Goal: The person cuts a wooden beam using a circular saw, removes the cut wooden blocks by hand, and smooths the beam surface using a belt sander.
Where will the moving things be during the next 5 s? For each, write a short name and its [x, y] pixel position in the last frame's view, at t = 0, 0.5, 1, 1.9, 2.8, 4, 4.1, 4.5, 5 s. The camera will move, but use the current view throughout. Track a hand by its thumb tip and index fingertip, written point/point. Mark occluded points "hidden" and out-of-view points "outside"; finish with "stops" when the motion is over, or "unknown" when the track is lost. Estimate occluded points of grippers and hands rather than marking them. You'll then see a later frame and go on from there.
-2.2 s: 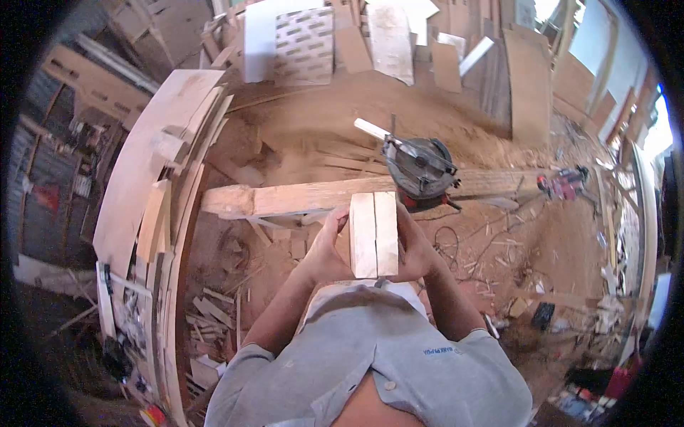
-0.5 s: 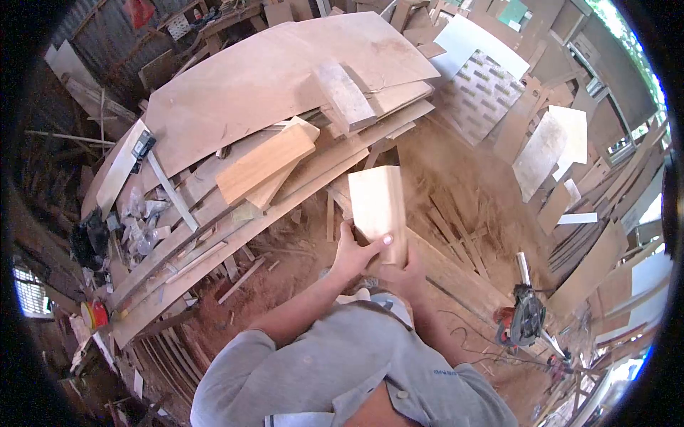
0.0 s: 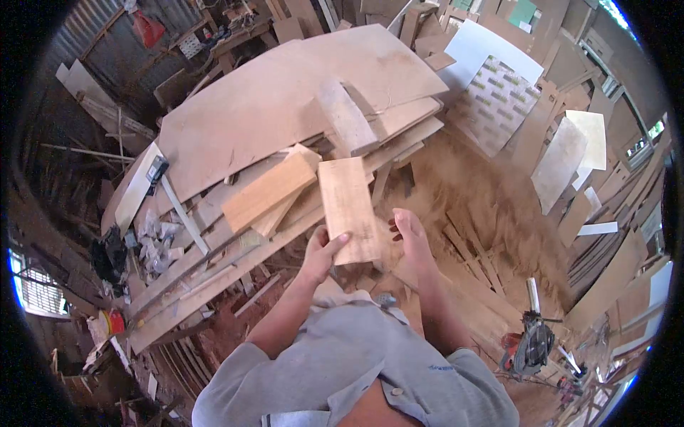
short pale wooden block: [348, 210] [300, 126] [306, 113] [308, 118] stops
long orange-tan wooden block: [268, 192] [268, 192] [268, 192] [268, 192] [407, 238] [452, 292] [455, 292] [439, 292] [437, 293]
left hand: [346, 234]/[342, 226] [298, 136]/[295, 141] [309, 117]/[304, 127] [291, 174]/[277, 146] [402, 292]/[420, 247] [455, 311]/[459, 293] [455, 308]/[465, 290] [446, 302]/[455, 294] [498, 340]/[502, 322]
right hand: [393, 218]/[392, 212] [345, 148]/[367, 120] [360, 117]/[368, 114] [343, 149]/[362, 126] [380, 298]/[420, 251] [429, 356]/[459, 339] [469, 373]/[485, 363] [524, 385]/[530, 384] [519, 371]/[520, 367]

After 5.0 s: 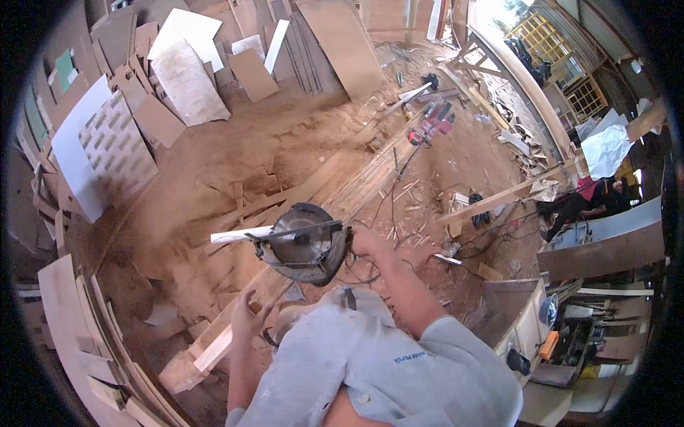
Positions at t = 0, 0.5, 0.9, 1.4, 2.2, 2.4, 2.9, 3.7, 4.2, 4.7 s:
long orange-tan wooden block: [221, 344] [221, 344] [221, 344] [221, 344] [221, 344] [221, 344] [218, 345] [219, 346] [210, 350] [204, 356]
circular saw: [306, 243] [308, 241] [364, 183] [372, 175] [370, 166] stops
red belt sander: [436, 120] [436, 120] [436, 120] [430, 120] [457, 156] [458, 195] [398, 256] [264, 299] [245, 315] [214, 342]
left hand: [270, 306]/[252, 292] [314, 261]/[306, 255] [379, 195]/[366, 197] [380, 191]/[367, 197] [315, 278]/[287, 290] [271, 305]/[244, 315] [246, 320]/[223, 323] [239, 356]/[206, 355] [237, 360]/[206, 357] [244, 383]/[217, 389]
right hand: [346, 245]/[343, 240] [343, 238]/[342, 231] [390, 183]/[386, 179] [440, 110]/[442, 110] [462, 135]/[460, 137] [463, 175]/[460, 177] [395, 259]/[401, 260] [248, 311]/[267, 306] [221, 333]/[242, 330] [189, 362]/[208, 360]

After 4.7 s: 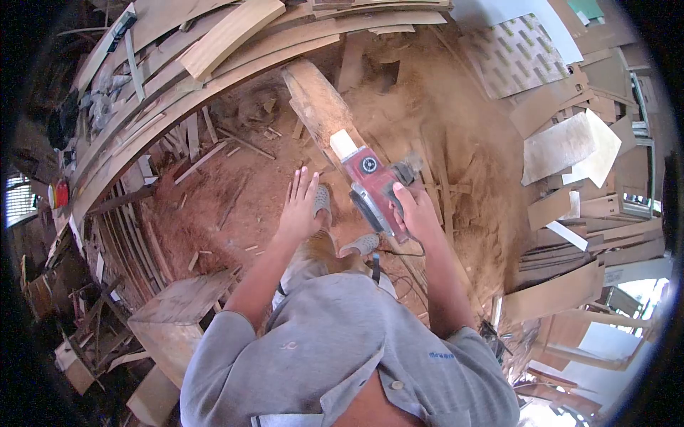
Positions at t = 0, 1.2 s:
red belt sander: [381, 190] [398, 215]
left hand: [320, 211]/[314, 172] [337, 214]/[338, 176]
right hand: [397, 184]/[392, 210] [411, 202]/[406, 223]

